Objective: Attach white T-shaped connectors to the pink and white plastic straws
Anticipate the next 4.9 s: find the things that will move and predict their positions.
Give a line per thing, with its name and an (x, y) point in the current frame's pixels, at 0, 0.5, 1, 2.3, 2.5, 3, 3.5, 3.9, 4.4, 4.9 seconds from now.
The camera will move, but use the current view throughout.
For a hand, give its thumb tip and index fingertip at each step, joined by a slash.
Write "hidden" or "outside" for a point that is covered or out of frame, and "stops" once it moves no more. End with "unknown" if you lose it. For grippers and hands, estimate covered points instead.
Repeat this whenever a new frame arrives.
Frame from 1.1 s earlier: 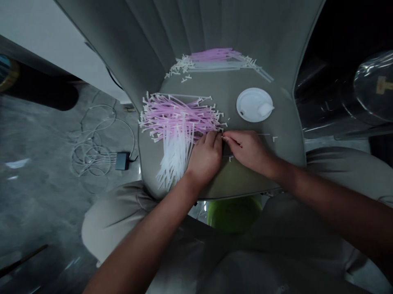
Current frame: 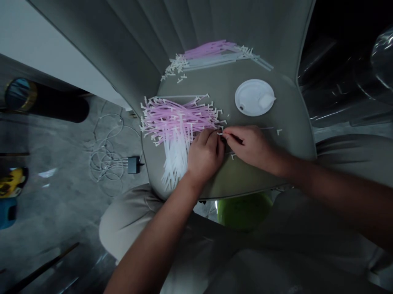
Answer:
pink plastic straw: (239, 132) (236, 136) (235, 137) (234, 137) (234, 136) (236, 134) (240, 134) (245, 137) stops
white T-shaped connector: (220, 134) (220, 135) (220, 135) (220, 135) (219, 134) (221, 133) (220, 136) (226, 141) (230, 140) (230, 140)
left hand: (219, 138)/(221, 136) (219, 138)/(220, 140) (220, 139)/(220, 141) (219, 141)/(221, 139) (221, 139)/(221, 140) (221, 137)/(222, 132) (222, 140)/(224, 134) (228, 146)/(231, 138) (231, 145)/(232, 143) (229, 143)/(230, 144)
right hand: (226, 136)/(224, 143) (227, 137)/(224, 137) (225, 139)/(224, 138) (225, 138)/(221, 136) (225, 137)/(222, 135) (225, 134)/(224, 133) (231, 123)/(230, 124) (234, 116)/(239, 134) (235, 141)/(235, 140) (234, 141)/(233, 141)

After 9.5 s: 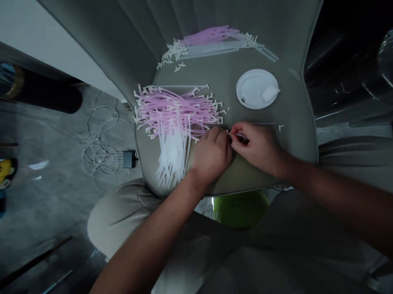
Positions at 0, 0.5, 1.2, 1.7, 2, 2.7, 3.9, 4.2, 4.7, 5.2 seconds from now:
pink plastic straw: (243, 136) (243, 136) (243, 136) (243, 136) (243, 135) (243, 135) (246, 134) (253, 140) (274, 180) (280, 184)
white T-shaped connector: (228, 132) (229, 132) (228, 131) (228, 131) (229, 131) (230, 131) (228, 131) (236, 126) (248, 170) (251, 179)
left hand: (228, 140)/(227, 141) (227, 139)/(227, 140) (226, 136)/(227, 140) (226, 137)/(228, 141) (227, 137)/(229, 140) (227, 138)/(229, 138) (227, 136)/(230, 138) (231, 144)/(235, 131) (255, 186)/(258, 167) (258, 199)/(262, 168)
right hand: (235, 137)/(230, 136) (234, 137)/(230, 136) (235, 137)/(231, 135) (235, 137)/(231, 135) (235, 137)/(231, 134) (235, 137)/(231, 135) (234, 136)/(232, 135) (238, 138)/(235, 145) (257, 179)/(256, 191) (267, 184)/(253, 185)

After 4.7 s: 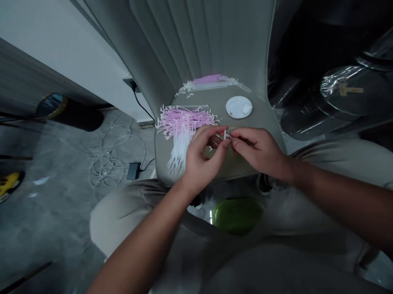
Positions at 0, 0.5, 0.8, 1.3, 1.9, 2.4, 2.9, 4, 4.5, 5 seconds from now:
pink plastic straw: (238, 139) (240, 139) (240, 134) (249, 136) (222, 132) (215, 135) (221, 138) (214, 137) stops
white T-shaped connector: (225, 135) (226, 137) (226, 130) (221, 130) (217, 130) (213, 128) (228, 133) (222, 133) stops
left hand: (229, 142)/(229, 131) (231, 148)/(229, 128) (230, 143)/(215, 109) (202, 130)/(195, 109) (219, 134)/(221, 130) (216, 131)/(218, 132) (227, 138)/(229, 140) (219, 136)/(220, 137) stops
right hand: (230, 140)/(232, 150) (235, 140)/(229, 144) (234, 133)/(229, 141) (236, 118)/(231, 125) (219, 131)/(220, 140) (229, 123)/(223, 127) (228, 131)/(228, 133) (221, 133)/(220, 133) stops

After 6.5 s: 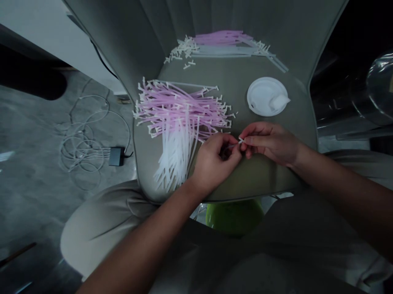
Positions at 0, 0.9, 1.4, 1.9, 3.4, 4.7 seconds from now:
right hand: (242, 143)/(241, 139) (242, 145)/(240, 143) (242, 145)/(240, 142) (241, 145)/(240, 141) (251, 132)/(243, 134) (239, 139)/(245, 152)

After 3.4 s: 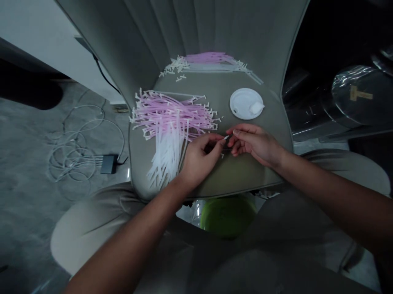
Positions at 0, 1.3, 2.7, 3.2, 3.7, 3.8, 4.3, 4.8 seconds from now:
pink plastic straw: (214, 145) (214, 144) (216, 144) (209, 141) (205, 150) (207, 152) (201, 163) (210, 170)
white T-shaped connector: (227, 137) (224, 138) (227, 138) (220, 134) (211, 130) (214, 130) (198, 145) (214, 155)
pale pink plastic straw: hidden hidden hidden (230, 150) (230, 150) (230, 150) (227, 148) (257, 150)
left hand: (223, 141)/(224, 142) (221, 142)/(221, 146) (225, 140)/(225, 144) (222, 141)/(220, 132) (209, 134)/(209, 124) (211, 136)/(211, 126) (200, 152)/(196, 137) (215, 163)/(209, 151)
right hand: (231, 131)/(227, 134) (223, 138)/(229, 149) (223, 134)/(229, 145) (230, 125)/(231, 136) (239, 135)/(233, 133) (233, 146)/(228, 139) (239, 147)/(233, 144) (261, 154)/(255, 140)

